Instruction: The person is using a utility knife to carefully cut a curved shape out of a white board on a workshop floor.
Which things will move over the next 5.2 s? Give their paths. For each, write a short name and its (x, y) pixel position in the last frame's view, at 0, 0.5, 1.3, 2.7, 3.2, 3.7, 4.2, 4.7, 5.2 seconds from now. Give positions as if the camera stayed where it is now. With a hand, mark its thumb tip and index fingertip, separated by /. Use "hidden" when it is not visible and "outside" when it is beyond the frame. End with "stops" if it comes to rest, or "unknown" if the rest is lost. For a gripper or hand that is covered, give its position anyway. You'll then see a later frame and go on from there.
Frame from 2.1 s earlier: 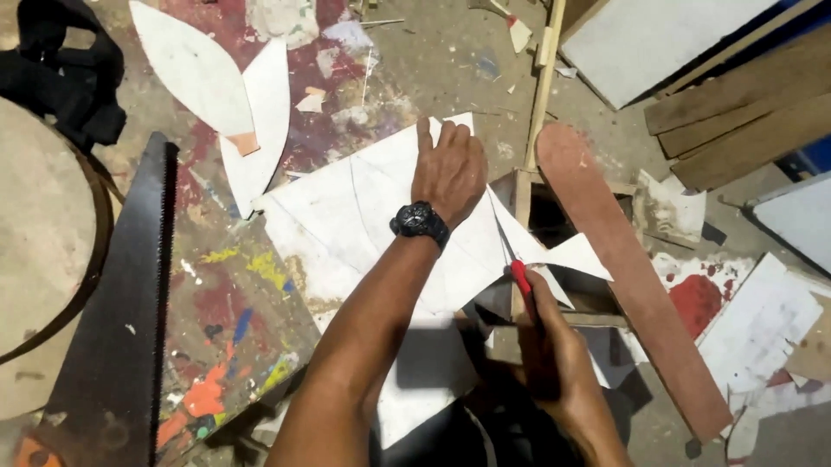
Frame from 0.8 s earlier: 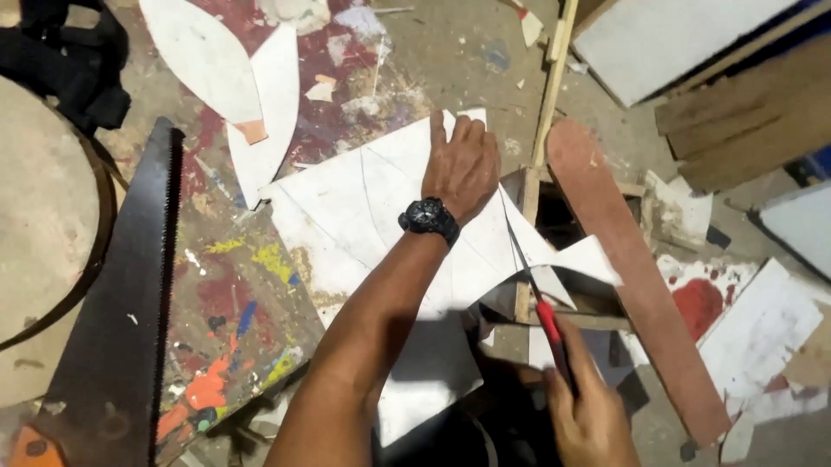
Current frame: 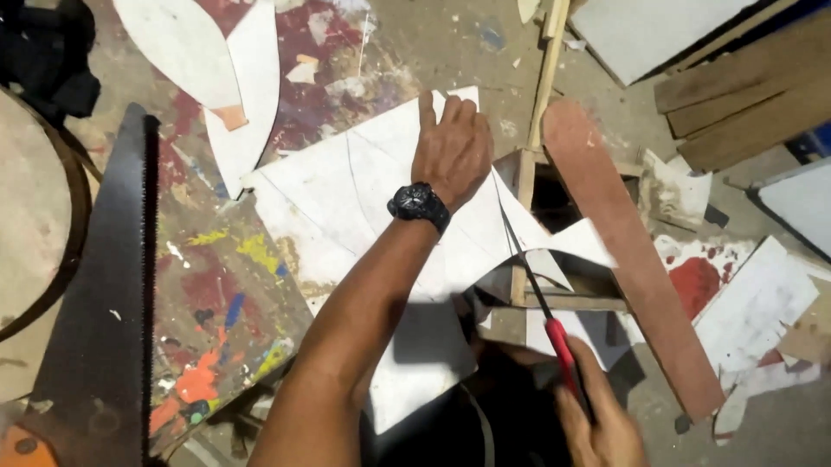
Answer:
red-handled saw knife: (548, 317) (525, 262) (552, 336) (521, 258) (586, 268) (475, 247) (519, 304) (503, 249) (519, 280)
white board with drawn curves: (383, 218) (387, 223) (390, 224) (380, 206) (470, 235) (426, 240) (384, 244) (381, 235) (385, 229)
left hand: (479, 134)/(479, 141) (481, 137)/(482, 140) (488, 138)/(484, 142) (488, 130)/(479, 133) (526, 142)/(508, 149) unknown
right hand: (566, 395)/(574, 340) (535, 331)/(536, 274) (563, 412)/(570, 358) (526, 313)/(519, 289) (582, 330)/(576, 263) (562, 311)/(537, 296) (522, 368)/(522, 312) (511, 293)/(512, 244) (527, 342)/(528, 289)

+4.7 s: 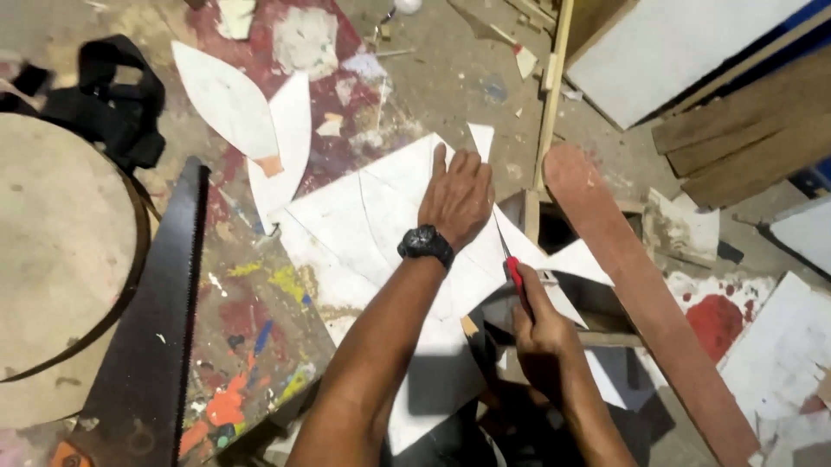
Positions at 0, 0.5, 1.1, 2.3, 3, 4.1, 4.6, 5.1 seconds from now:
red-handled saw knife: (510, 262) (527, 291) (523, 280) (518, 281) (521, 285) (519, 285) (530, 311) (509, 265)
left hand: (486, 178)/(480, 177) (488, 175)/(485, 177) (487, 174)/(484, 178) (486, 177)/(483, 179) (483, 177)/(479, 179) (491, 270)/(486, 222) (489, 270)/(486, 226) (488, 269)/(481, 232)
right hand: (520, 305)/(519, 258) (538, 352)/(537, 301) (536, 347)/(537, 294) (532, 372)/(536, 291) (526, 361)/(533, 288) (530, 333)/(527, 289) (546, 373)/(544, 327) (519, 308)/(513, 280)

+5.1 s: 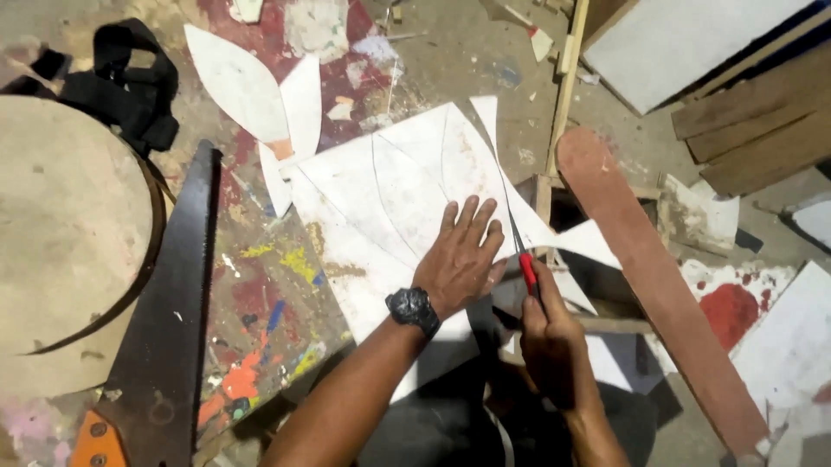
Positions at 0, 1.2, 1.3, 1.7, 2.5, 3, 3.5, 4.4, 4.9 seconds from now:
red-handled saw knife: (525, 257) (531, 249) (534, 263) (542, 279) (540, 268) (550, 284) (549, 298) (525, 244) (556, 317)
white board with drawn curves: (408, 239) (405, 218) (404, 228) (406, 224) (409, 224) (410, 220) (413, 226) (405, 224) (400, 220)
left hand: (502, 261)/(496, 223) (504, 243)/(499, 208) (502, 246)/(499, 209) (504, 244)/(498, 210) (506, 244)/(499, 211) (505, 244)/(499, 211) (508, 247)/(503, 214) (503, 237)/(497, 203) (504, 239)/(498, 205)
right hand: (535, 301)/(529, 272) (539, 296)/(537, 253) (541, 310)/(536, 269) (552, 323)/(549, 283) (548, 326)/(549, 277) (562, 336)/(558, 293) (566, 356)/(566, 308) (543, 295)/(543, 249) (582, 390)/(581, 348)

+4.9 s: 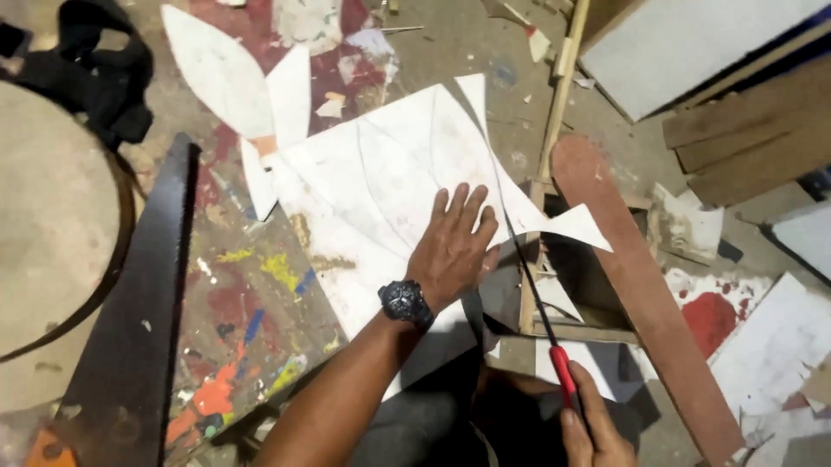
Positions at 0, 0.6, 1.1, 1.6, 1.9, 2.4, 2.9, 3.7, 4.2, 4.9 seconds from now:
red-handled saw knife: (549, 333) (554, 342) (527, 268) (528, 280) (531, 283) (523, 276) (524, 298) (539, 322) (540, 326) (529, 294)
white board with drawn curves: (392, 227) (399, 229) (399, 231) (399, 228) (398, 226) (399, 234) (396, 229) (402, 220) stops
right hand: (574, 411)/(574, 367) (574, 418)/(572, 370) (541, 325)/(538, 278) (544, 337)/(533, 291) (511, 365)/(536, 327) (532, 323)/(531, 281) (529, 342)/(533, 305) (545, 383)/(552, 344) (539, 383)/(546, 340) (512, 341)/(528, 317)

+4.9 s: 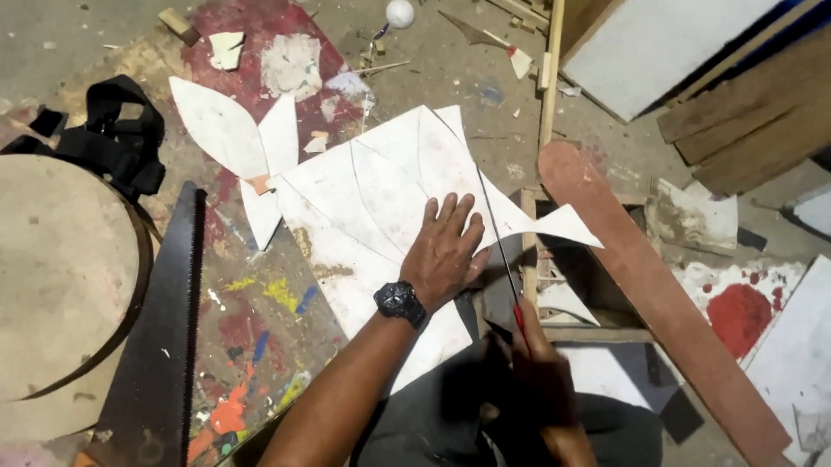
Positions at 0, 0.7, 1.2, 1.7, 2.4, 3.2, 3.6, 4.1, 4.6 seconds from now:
red-handled saw knife: (514, 298) (506, 273) (519, 308) (518, 325) (513, 289) (529, 329) (509, 278) stops
right hand: (503, 346)/(516, 321) (512, 308)/(514, 269) (526, 348)/(528, 314) (539, 342)/(514, 345) (521, 339)/(522, 309) (525, 366)/(534, 340) (506, 322)/(510, 286) (513, 315)/(513, 278) (512, 319)/(515, 281)

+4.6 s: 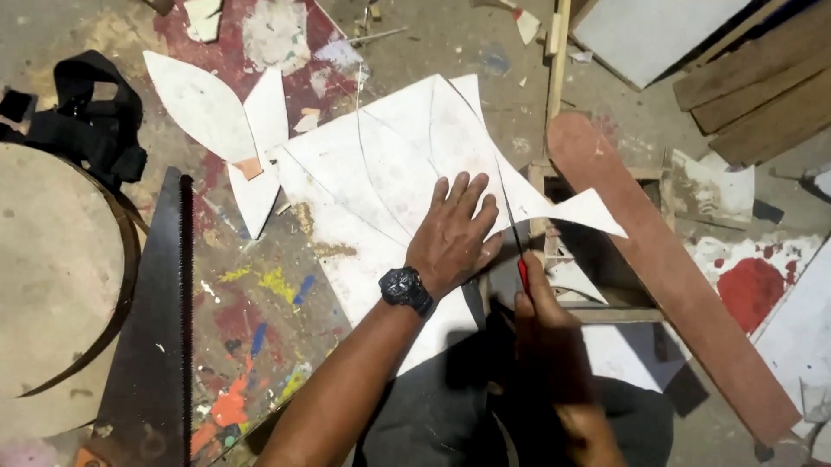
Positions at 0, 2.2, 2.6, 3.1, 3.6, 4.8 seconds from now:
red-handled saw knife: (521, 259) (524, 272) (531, 313) (527, 305) (551, 284) (529, 293)
right hand: (523, 304)/(526, 263) (510, 320)/(522, 289) (524, 363)/(534, 330) (529, 354)/(531, 325) (548, 325)/(560, 291) (529, 333)/(531, 300)

